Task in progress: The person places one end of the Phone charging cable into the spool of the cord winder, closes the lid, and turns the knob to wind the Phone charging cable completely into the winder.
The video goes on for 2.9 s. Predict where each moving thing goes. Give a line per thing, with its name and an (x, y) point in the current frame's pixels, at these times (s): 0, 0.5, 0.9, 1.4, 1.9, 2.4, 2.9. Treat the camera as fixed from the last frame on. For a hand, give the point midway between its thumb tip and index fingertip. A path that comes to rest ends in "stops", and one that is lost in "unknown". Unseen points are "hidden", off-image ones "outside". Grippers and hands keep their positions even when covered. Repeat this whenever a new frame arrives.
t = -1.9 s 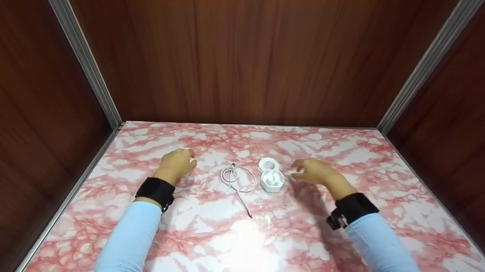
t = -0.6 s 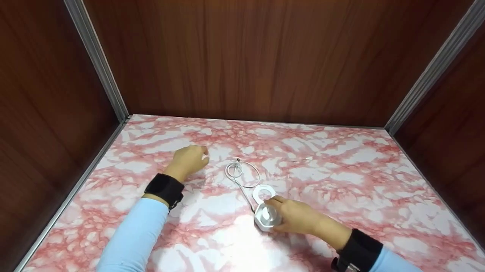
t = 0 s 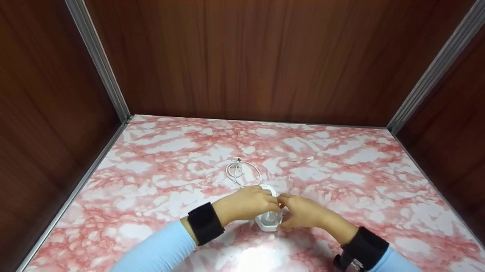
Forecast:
white phone charging cable: (242, 174) (242, 174) (242, 174) (242, 174) (243, 167) (245, 157) (259, 154)
left hand: (277, 210) (274, 210) (273, 212) (256, 192) unknown
right hand: (280, 216) (278, 214) (278, 214) (277, 212) (277, 209) (261, 172) (243, 193)

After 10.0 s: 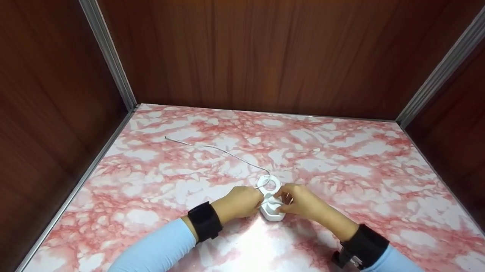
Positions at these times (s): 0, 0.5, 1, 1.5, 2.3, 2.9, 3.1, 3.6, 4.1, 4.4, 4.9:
white phone charging cable: (247, 162) (247, 162) (249, 162) (249, 162) (250, 163) (251, 162) (251, 161) (252, 158) (254, 157) stops
left hand: (259, 205) (260, 203) (281, 201) (270, 207) (270, 201) (269, 198) (269, 198) (271, 198) (264, 199) (266, 194) (268, 195)
right hand: (280, 202) (280, 202) (291, 201) (286, 204) (289, 201) (280, 198) (276, 202) (276, 204) (276, 203) (276, 203) (285, 201)

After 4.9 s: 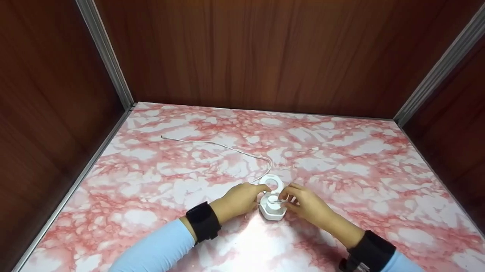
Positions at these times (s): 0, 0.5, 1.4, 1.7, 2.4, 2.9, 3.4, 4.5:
left hand: (267, 195) (269, 194) (269, 193) (270, 193) (272, 194) (272, 179) (274, 173) (293, 205)
right hand: (284, 201) (286, 200) (291, 209) (291, 209) (294, 204) (281, 202) (280, 203) (295, 205)

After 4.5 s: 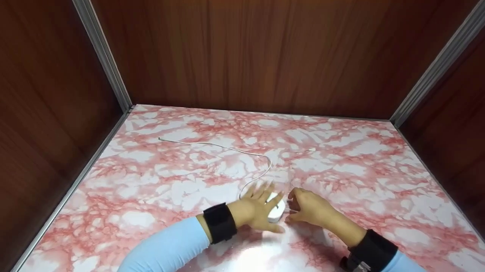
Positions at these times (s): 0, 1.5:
white hexagonal cord winder: (276, 207) (302, 111)
white phone charging cable: (261, 155) (296, 156)
left hand: (289, 205) (311, 111)
right hand: (292, 206) (281, 167)

